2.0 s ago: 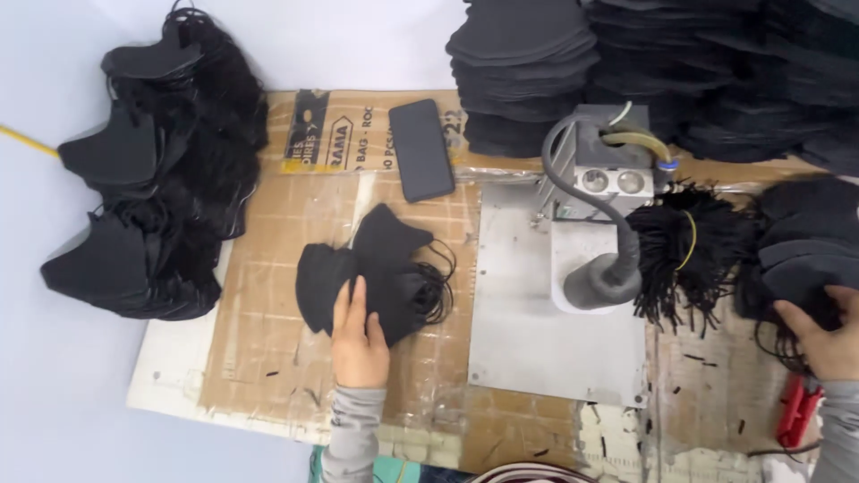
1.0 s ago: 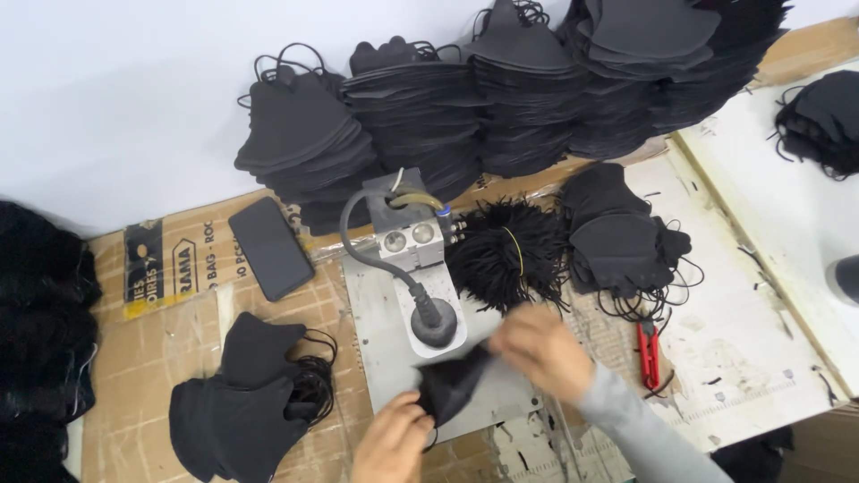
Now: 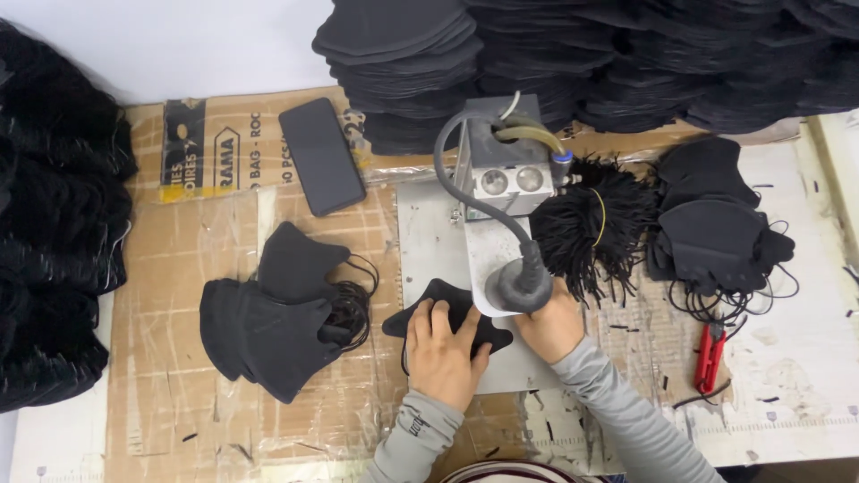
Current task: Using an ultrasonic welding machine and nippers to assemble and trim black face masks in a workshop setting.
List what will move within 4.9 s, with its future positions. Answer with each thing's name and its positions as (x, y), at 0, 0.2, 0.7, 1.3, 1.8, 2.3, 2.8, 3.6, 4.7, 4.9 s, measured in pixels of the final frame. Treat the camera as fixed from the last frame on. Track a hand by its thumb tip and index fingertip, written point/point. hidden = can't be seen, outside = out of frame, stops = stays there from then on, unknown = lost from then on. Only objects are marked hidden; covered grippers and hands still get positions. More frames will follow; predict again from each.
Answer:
black face mask: (447, 319) (443, 316) (433, 304) (425, 289) (430, 287) (387, 326) (299, 335) stops
black face mask: (714, 241) (714, 241) (714, 241) (714, 241) (714, 241) (730, 234) (724, 227) (492, 323) (452, 312) (449, 311)
left hand: (485, 348)/(475, 304) (483, 346)/(472, 305) (476, 334)/(462, 294) (472, 318)/(457, 277) (473, 318)/(457, 274) (374, 341)/(364, 310) (317, 329)/(304, 303) (467, 367)/(470, 354) (487, 342)/(478, 300) (485, 340)/(474, 299)
right hand: (518, 306)/(513, 295) (511, 310)/(506, 291) (531, 330)/(523, 316) (513, 311)/(512, 295) (518, 308)/(514, 302) (700, 260)/(738, 252) (685, 253)/(704, 244) (550, 320)/(554, 313) (523, 302)/(525, 291) (522, 301)/(517, 287)

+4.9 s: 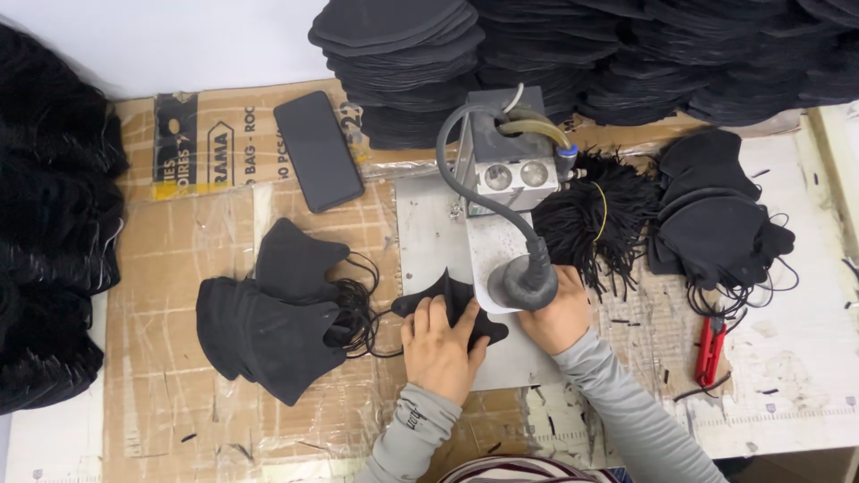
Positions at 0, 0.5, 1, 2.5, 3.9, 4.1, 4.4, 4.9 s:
black face mask: (450, 311) (445, 301) (437, 278) (423, 318) (290, 334) stops
black face mask: (718, 239) (718, 239) (718, 239) (761, 238) hidden (703, 195) (716, 215) (588, 348)
left hand: (486, 340)/(475, 299) (480, 331)/(469, 290) (478, 311)/(466, 270) (411, 337)/(404, 300) (415, 359)/(407, 335) (382, 349)/(375, 327) (407, 347)/(404, 330) (545, 385)/(534, 339)
right hand: (523, 300)/(518, 285) (535, 318)/(528, 304) (516, 306)/(518, 285) (726, 266)/(762, 248) unknown

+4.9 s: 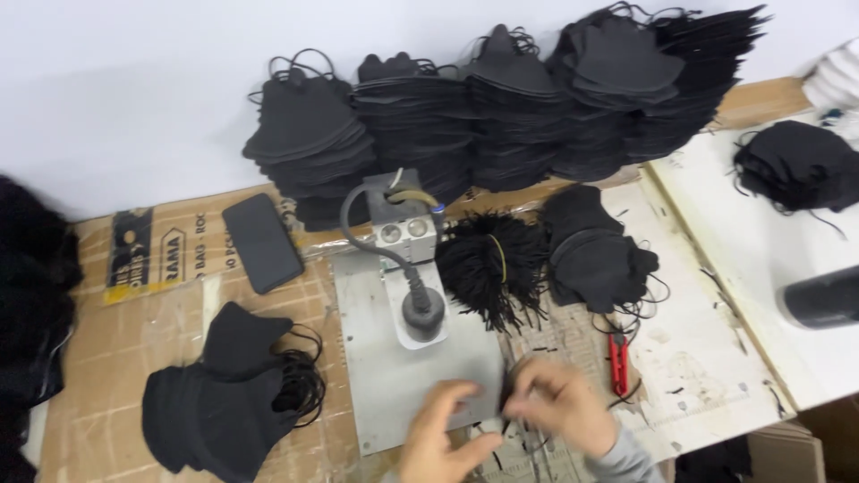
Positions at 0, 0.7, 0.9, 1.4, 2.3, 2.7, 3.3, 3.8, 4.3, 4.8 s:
red thread nippers: (617, 361) (617, 361) (617, 361) (617, 361) (617, 361) (617, 361) (617, 361) (617, 361) (617, 361) (636, 364)
black face mask: (507, 386) (428, 388) (389, 375) (392, 375) (386, 377) (385, 374) (375, 357) stops
left hand: (482, 430)/(466, 389) (444, 421)/(423, 387) (426, 398)/(415, 358) (441, 398)/(421, 363) (433, 398)/(417, 357) (431, 396)/(414, 357) (422, 373)/(403, 334) (422, 367)/(401, 326) (422, 366)/(402, 325) (419, 372)/(360, 328)
right hand: (515, 408)/(526, 398) (461, 302)/(452, 287) (467, 332)/(459, 319) (458, 349)/(454, 332) (454, 357)/(450, 339) (442, 351)/(443, 341) (462, 379)/(451, 366) (454, 364)/(453, 352) (451, 364)/(446, 346) (627, 365)/(647, 354)

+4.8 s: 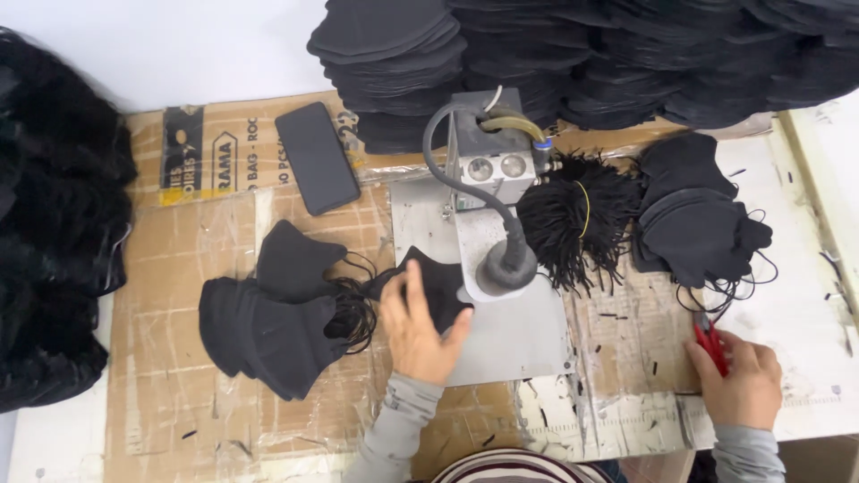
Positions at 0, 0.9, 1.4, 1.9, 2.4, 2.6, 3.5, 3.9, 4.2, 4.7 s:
red thread nippers: (710, 345) (553, 335) (664, 363) (555, 414) (543, 419) (549, 422) (666, 376) (614, 390) (598, 384) (608, 387)
black face mask: (427, 287) (486, 360) (497, 335) (507, 339) (505, 339) (503, 336) (507, 325) stops
black elastic ear loop: hidden hidden hidden hidden hidden hidden (508, 359) (582, 361) (574, 381) (572, 367)
left hand: (470, 315)/(415, 261) (467, 383)/(469, 365) (481, 362)/(482, 344) (490, 368)/(491, 349) (493, 369)/(494, 349) (487, 361)/(489, 344) (577, 393)/(575, 389) (574, 374)/(568, 367) (579, 387)/(574, 380) (568, 379)/(562, 373)
right hand: (693, 343)/(720, 335) (523, 337)/(529, 342) (624, 348)/(591, 324) (551, 412)/(547, 377) (537, 424)/(536, 384) (549, 419)/(544, 392) (663, 391)/(660, 371) (612, 402)/(607, 383) (603, 395)/(591, 380) (607, 400)/(599, 379)

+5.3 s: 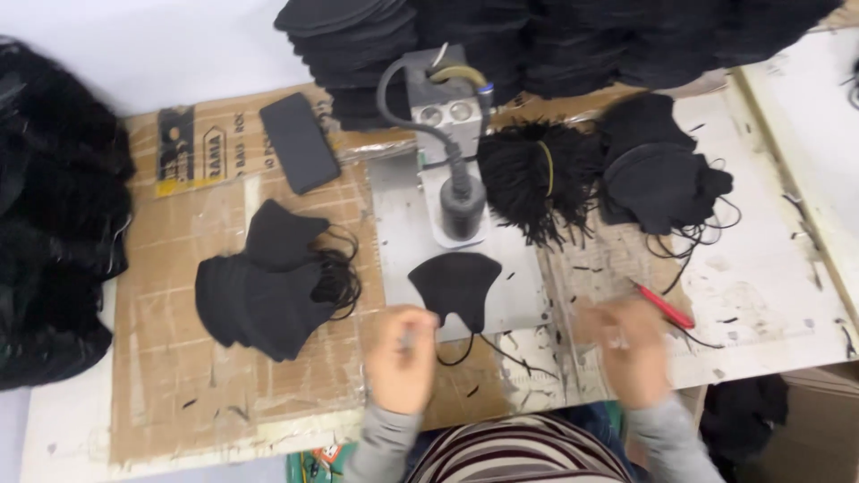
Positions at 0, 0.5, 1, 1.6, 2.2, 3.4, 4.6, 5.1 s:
black face mask: (455, 284) (448, 282) (470, 323) (441, 301) (404, 290) (385, 261) stops
black elastic ear loop: (517, 360) hidden hidden hidden (485, 284) hidden hidden hidden
left hand: (433, 326)/(428, 320) (379, 340)/(374, 324) (450, 365)/(454, 336) (425, 353)/(428, 329) (437, 320)/(436, 284) (444, 291)/(416, 257) stops
right hand: (587, 323)/(583, 313) (439, 319)/(444, 319) (479, 367)/(476, 363) (516, 305)/(512, 297) (500, 288)/(495, 278) (467, 290)/(466, 274) (473, 290)/(470, 272) (474, 287)/(472, 276)

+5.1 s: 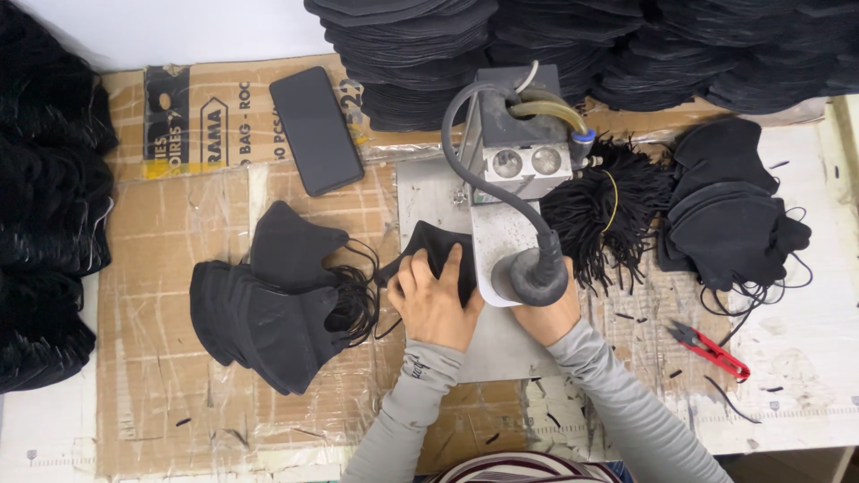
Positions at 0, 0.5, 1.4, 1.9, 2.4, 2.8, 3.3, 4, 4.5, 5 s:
black face mask: (432, 260) (444, 278) (281, 335) stops
black face mask: (727, 240) (727, 240) (596, 297) (517, 330) (455, 315) (449, 301) (444, 298) (432, 272) (433, 266) (430, 263)
black elastic ear loop: hidden hidden hidden hidden (585, 251) hidden hidden (534, 323) hidden hidden
left hand: (485, 289)/(455, 247) (484, 311)/(458, 266) (370, 335)/(360, 320) (457, 372)/(477, 354) (477, 338)/(468, 309) (492, 331)/(484, 292) (486, 326)/(479, 288) (479, 298)/(465, 260) (479, 296)/(466, 254) (480, 294)/(467, 251)
right hand: (511, 287)/(511, 275) (515, 309)/(519, 298) (711, 246)/(702, 241) (583, 327)/(576, 317) (566, 241)/(570, 235) (514, 291)/(516, 278) (504, 278)/(512, 263) (540, 320)/(523, 313) (516, 288)/(516, 269) (519, 286)/(520, 276)

